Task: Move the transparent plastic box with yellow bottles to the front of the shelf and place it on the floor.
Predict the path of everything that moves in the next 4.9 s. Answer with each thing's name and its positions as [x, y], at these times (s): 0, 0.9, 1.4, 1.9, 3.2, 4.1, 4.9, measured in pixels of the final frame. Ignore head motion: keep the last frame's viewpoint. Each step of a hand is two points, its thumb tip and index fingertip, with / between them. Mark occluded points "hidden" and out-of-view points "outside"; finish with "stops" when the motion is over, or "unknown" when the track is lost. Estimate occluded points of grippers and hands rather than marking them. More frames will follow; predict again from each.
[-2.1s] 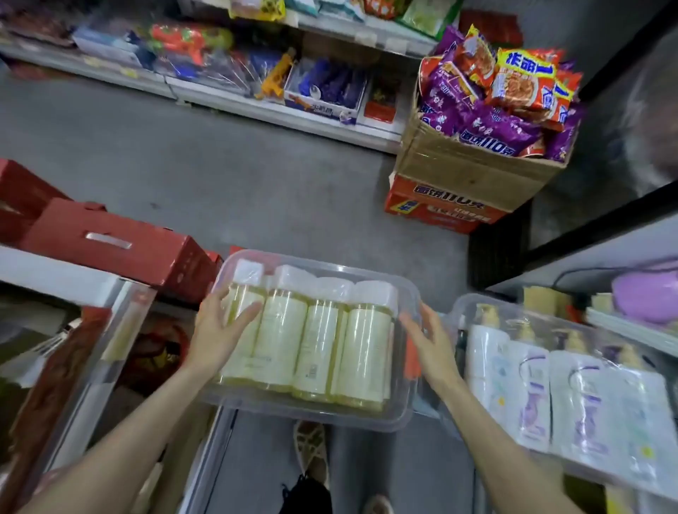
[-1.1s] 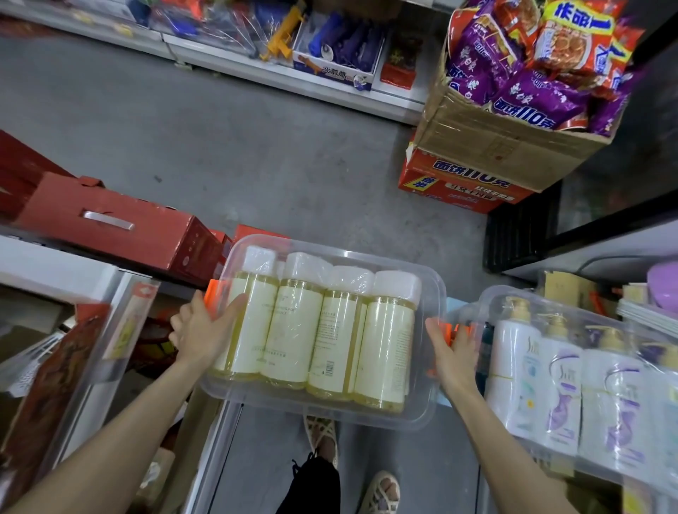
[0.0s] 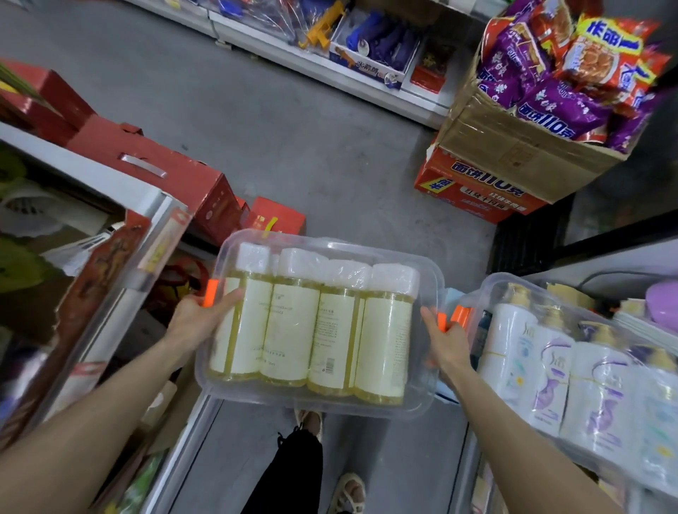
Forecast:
clear plastic box of yellow bottles: [320, 323] outside outside outside hidden outside outside
left hand: [244, 290]/[229, 315] outside outside outside unknown
right hand: [423, 308]/[433, 333] [370, 479]/[395, 507] outside outside outside outside outside

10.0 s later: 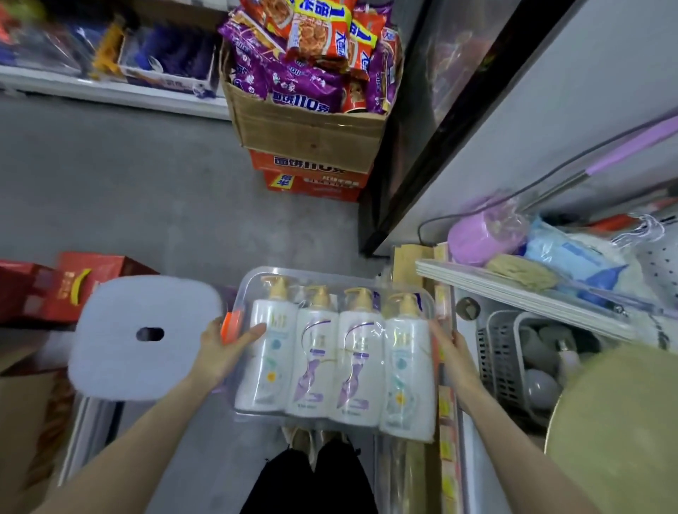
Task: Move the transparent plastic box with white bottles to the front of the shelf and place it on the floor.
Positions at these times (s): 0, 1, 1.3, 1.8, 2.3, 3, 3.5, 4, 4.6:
clear plastic box of white bottles: [334, 352] [330, 355] [331, 353] [313, 399] outside outside outside outside outside
left hand: [266, 327]/[246, 319] [271, 322]/[242, 340] [269, 320]/[246, 337] [233, 406]/[215, 440] outside outside outside unknown
right hand: [428, 314]/[434, 313] [433, 312]/[411, 328] [435, 314]/[424, 327] [398, 325]/[390, 351] [257, 432]/[294, 431] outside unknown

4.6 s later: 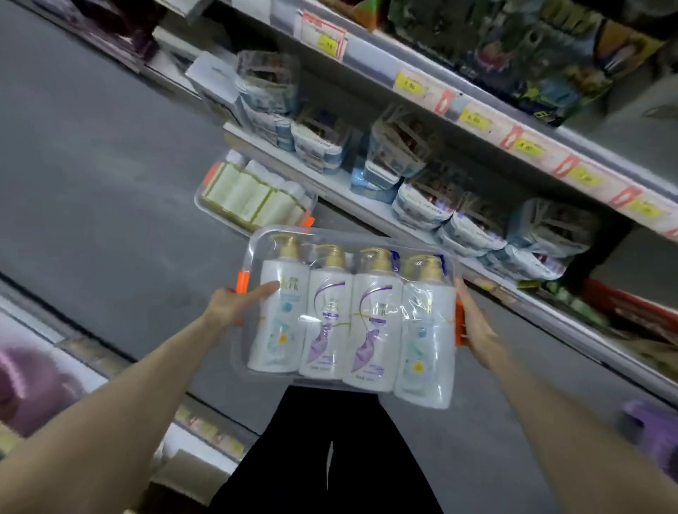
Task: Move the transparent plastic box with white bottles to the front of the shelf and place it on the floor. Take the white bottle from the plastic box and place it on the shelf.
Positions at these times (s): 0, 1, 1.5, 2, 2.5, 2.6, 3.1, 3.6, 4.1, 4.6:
clear plastic box of white bottles: [350, 315] [356, 266] [360, 256] stops
twin pack of white pump bottles (purple, teal): [400, 331] [400, 331] [400, 331] [400, 331] [400, 331] [380, 281] [380, 281] [390, 270] [452, 163] outside
left hand: [278, 280]/[255, 302] [328, 237]/[310, 241] [334, 229]/[325, 231] [331, 234]/[321, 236] [361, 257]/[350, 248] [367, 262]/[356, 255] [374, 264]/[365, 272] [387, 247]/[374, 254] [466, 128]/[461, 129] unknown
right hand: [459, 277]/[433, 293] [414, 258]/[402, 281] [418, 257]/[400, 267] [416, 258]/[398, 267] [393, 266]/[399, 269] [390, 266]/[397, 269] [384, 267]/[395, 269] [402, 260]/[412, 259] [499, 161]/[515, 153] unknown

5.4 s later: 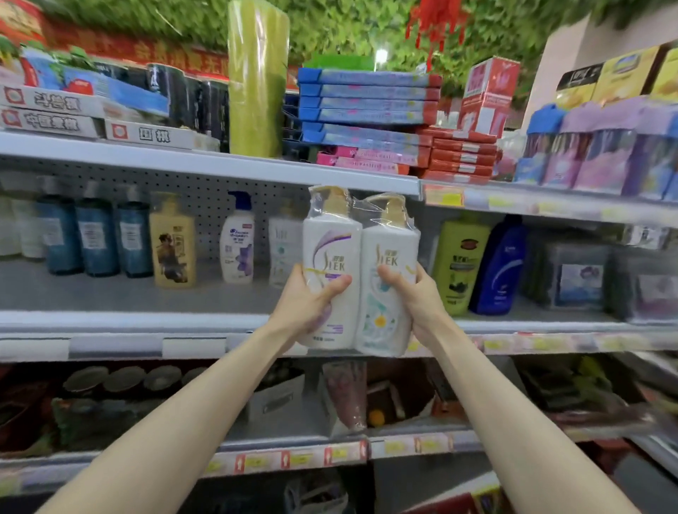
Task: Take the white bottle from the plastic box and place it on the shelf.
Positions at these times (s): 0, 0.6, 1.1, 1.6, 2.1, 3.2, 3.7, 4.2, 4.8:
twin pack of white pump bottles (purple, teal): [358, 276] [387, 273] [383, 269] [381, 269] [379, 269] stops
left hand: [350, 278]/[343, 270] [386, 279]/[363, 262] [383, 274]/[373, 290] [389, 280]/[373, 288] [381, 290]/[366, 281] [380, 298]/[365, 296] [379, 299]/[358, 290] [382, 298]/[355, 285] [384, 298]/[354, 283]
right hand: [376, 271]/[382, 261] [409, 273]/[410, 262] [403, 269]/[403, 255] [397, 267]/[403, 256] [400, 279]/[405, 269] [403, 285]/[408, 277] stops

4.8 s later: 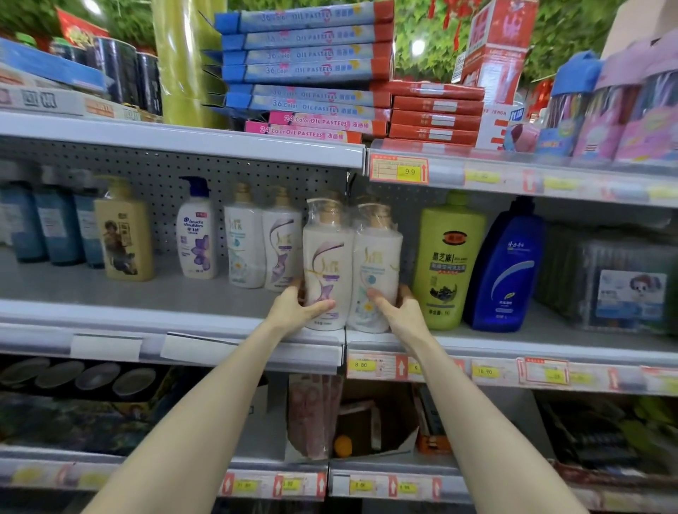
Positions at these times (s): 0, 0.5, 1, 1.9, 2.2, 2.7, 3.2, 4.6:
twin pack of white pump bottles (purple, teal): [351, 269] [351, 271] [353, 286] stops
left hand: [337, 303]/[312, 283] [329, 272]/[295, 257] [268, 247]/[250, 225] outside outside outside outside outside
right hand: [367, 290]/[382, 282] [369, 271]/[399, 252] [320, 245]/[347, 222] outside outside outside outside outside

